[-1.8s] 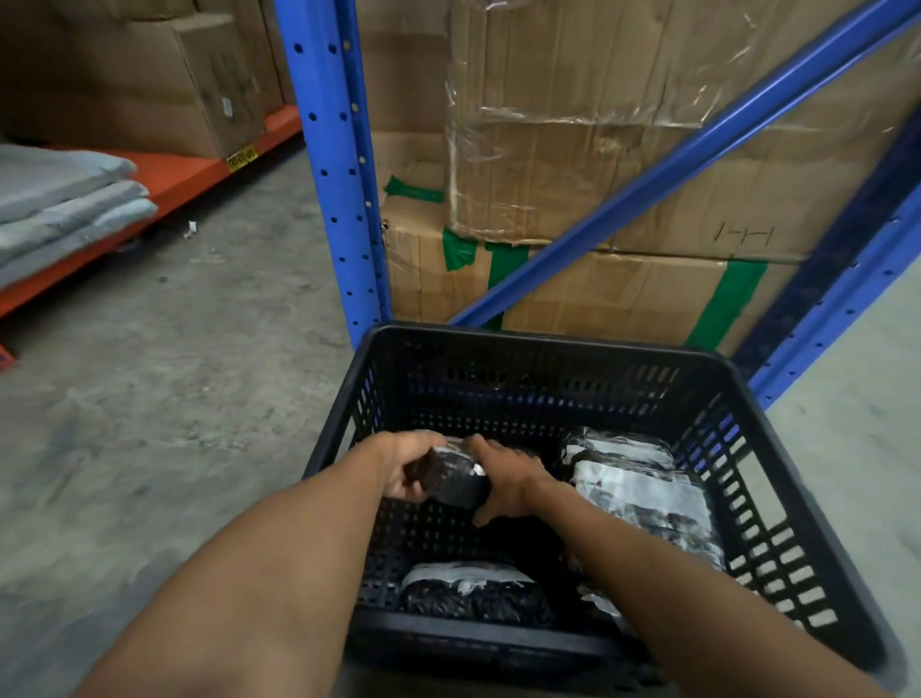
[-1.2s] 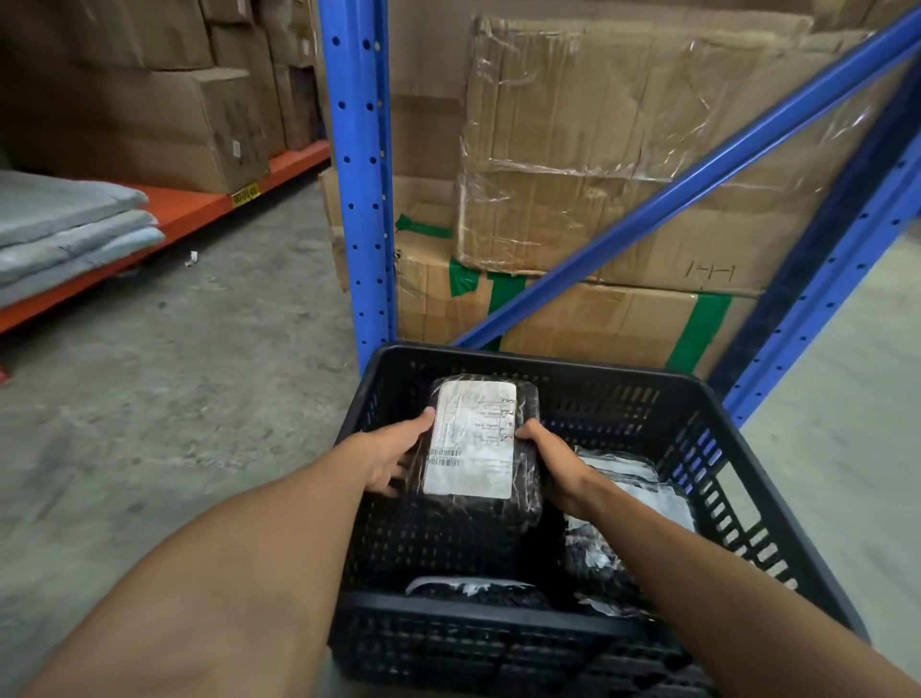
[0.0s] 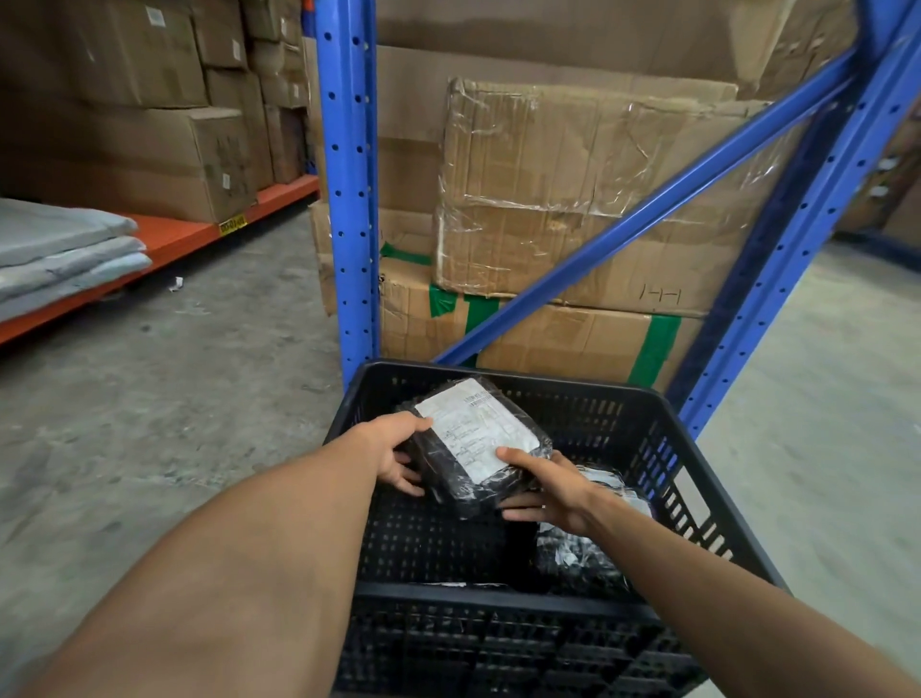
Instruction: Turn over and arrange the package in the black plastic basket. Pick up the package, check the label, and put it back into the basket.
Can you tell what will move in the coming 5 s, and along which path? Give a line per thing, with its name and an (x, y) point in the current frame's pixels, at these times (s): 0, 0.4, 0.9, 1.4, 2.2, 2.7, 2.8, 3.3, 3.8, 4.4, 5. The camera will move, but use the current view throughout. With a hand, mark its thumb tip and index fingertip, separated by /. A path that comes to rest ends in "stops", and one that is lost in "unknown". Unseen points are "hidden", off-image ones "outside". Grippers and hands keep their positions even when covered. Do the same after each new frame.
black wrapped package with white label: (473, 443) (448, 462) (438, 490) (444, 500) (454, 527) stops
black wrapped package with barcode and QR label: (460, 583) (460, 583) (460, 583) (460, 583) (444, 560) (491, 450) (495, 417) (467, 368) (539, 404) (494, 420) (453, 463)
left hand: (437, 430)/(418, 438) (401, 450)/(405, 433) (417, 493)/(407, 492) (410, 497)/(398, 513) (429, 538)/(431, 551) (435, 399)/(451, 448) (439, 377)/(467, 425) (423, 366)/(451, 385) (455, 376)/(450, 363) (444, 415)/(444, 434) (418, 482)/(403, 495)
right hand: (492, 459)/(519, 457) (468, 486)/(482, 498) (459, 530)/(470, 527) (460, 514)/(468, 489) (470, 602)/(463, 572) (513, 424)/(506, 430) (527, 393)/(507, 405) (504, 382)/(509, 375) (530, 362)/(539, 349) (506, 412)/(522, 422) (466, 508)/(470, 501)

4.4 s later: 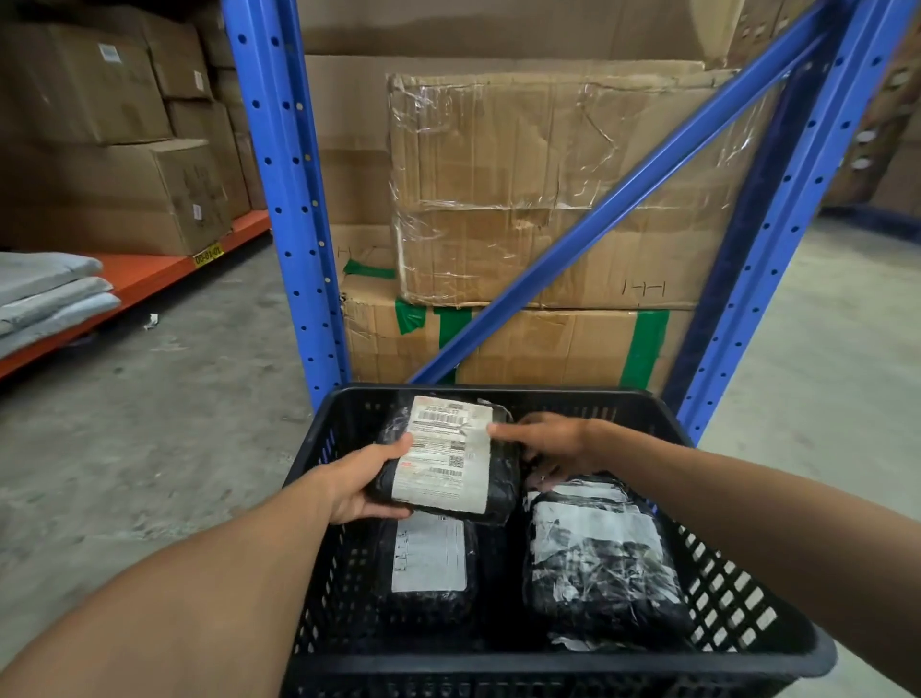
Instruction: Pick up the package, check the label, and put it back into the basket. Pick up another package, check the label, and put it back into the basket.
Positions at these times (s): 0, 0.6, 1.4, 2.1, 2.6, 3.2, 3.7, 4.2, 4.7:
black wrapped package with barcode and QR label: (448, 458) (423, 521) (420, 569) stops
black wrapped package with red-marked label: (602, 561) (602, 561) (602, 561) (467, 432) (416, 476) (432, 504) (427, 492) (430, 501) (437, 517)
black wrapped package with scribbled label: (587, 491) (587, 491) (587, 491) (587, 491) (587, 491) (587, 491) (587, 491) (587, 491) (575, 522)
left hand: (418, 441)/(421, 461) (401, 515)/(388, 530) (543, 557)/(514, 558) (417, 410)/(437, 464) (400, 440)/(406, 446) (425, 436)/(418, 445) (416, 471)/(400, 483) (432, 451)/(409, 425) (548, 516)/(524, 519)
right hand: (486, 432)/(507, 439) (456, 539)/(460, 531) (575, 523)/(599, 507) (480, 460)/(492, 398) (439, 462)/(441, 432) (436, 468)/(446, 457) (444, 467)/(460, 500) (495, 463)/(522, 478) (589, 570)/(582, 478)

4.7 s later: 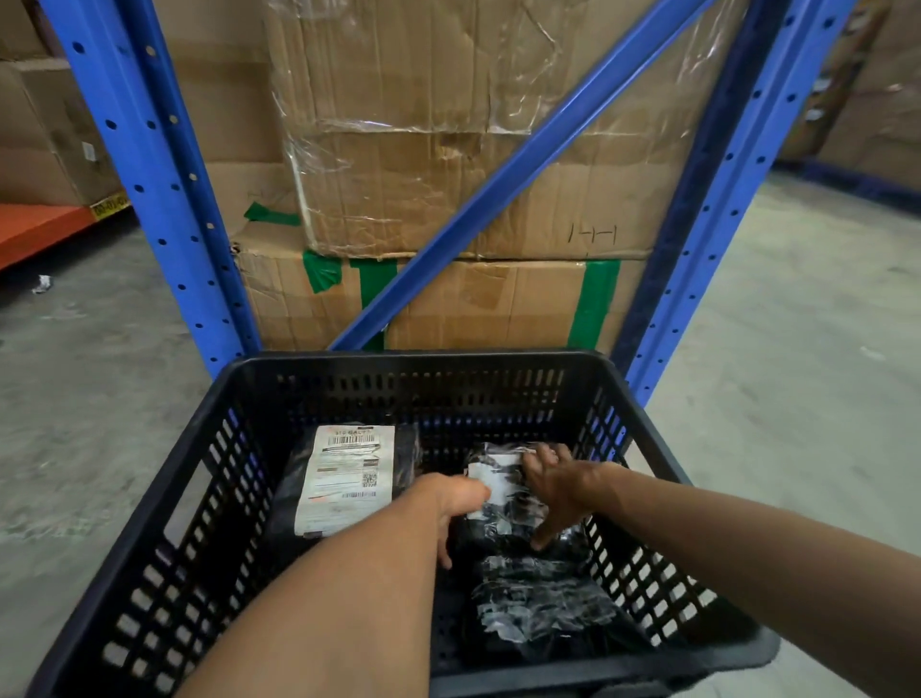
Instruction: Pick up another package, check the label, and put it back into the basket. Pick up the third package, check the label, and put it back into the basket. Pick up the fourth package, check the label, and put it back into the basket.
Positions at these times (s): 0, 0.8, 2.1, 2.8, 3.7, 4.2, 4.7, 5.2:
black wrapped package with scribbled label: (515, 496) (505, 405) (341, 450) stops
black wrapped package with barcode label: hidden (513, 521) (513, 521) (513, 521) (520, 464) (516, 458) (514, 500) (511, 504)
left hand: (487, 491)/(465, 493) (415, 376)/(404, 394) (336, 417)/(302, 430) (478, 424)/(483, 426) (465, 431)/(492, 467) (458, 425)/(455, 453) (472, 492)/(479, 490) (477, 499)/(486, 505)
right hand: (531, 544)/(527, 446) (527, 353)/(523, 380) (366, 435)/(388, 450) (526, 475)/(526, 452) (510, 489)/(520, 447) (520, 428)/(516, 431) (526, 465)/(521, 478) (520, 483)/(516, 489)

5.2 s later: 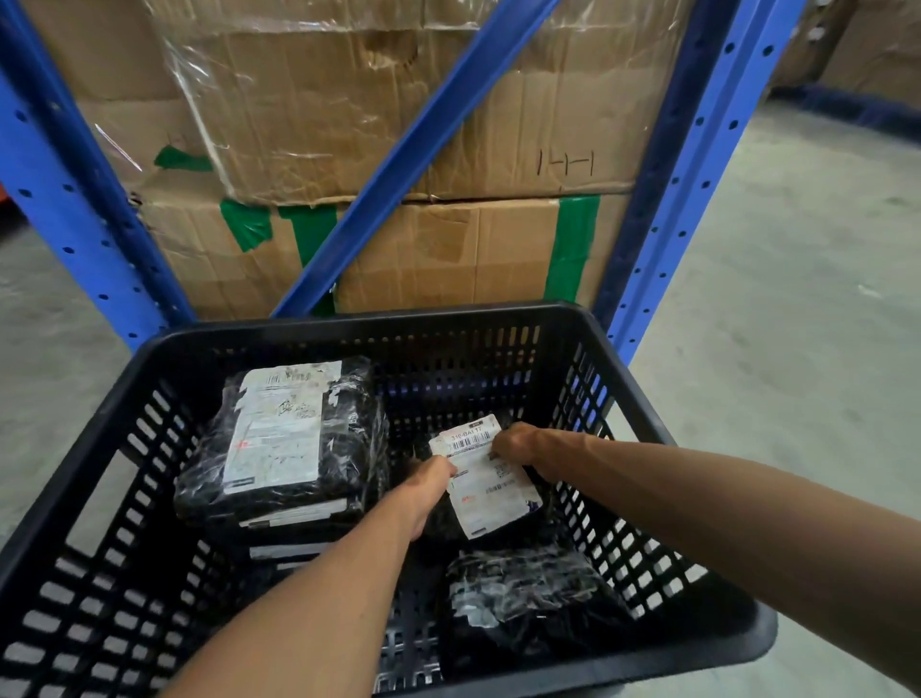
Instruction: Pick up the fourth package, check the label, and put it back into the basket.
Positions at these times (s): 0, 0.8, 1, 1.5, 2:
black wrapped package with barcode label: (479, 479) (475, 509) (475, 509) (475, 509) hidden
black wrapped package with pale label: (530, 602) (530, 602) (530, 602) (525, 555) (510, 460)
left hand: (450, 470)/(460, 476) (479, 538)/(444, 530) unknown
right hand: (497, 450)/(494, 456) (528, 522)/(530, 520) (530, 573)/(530, 561) (521, 557)/(518, 538) (497, 420)/(514, 393)

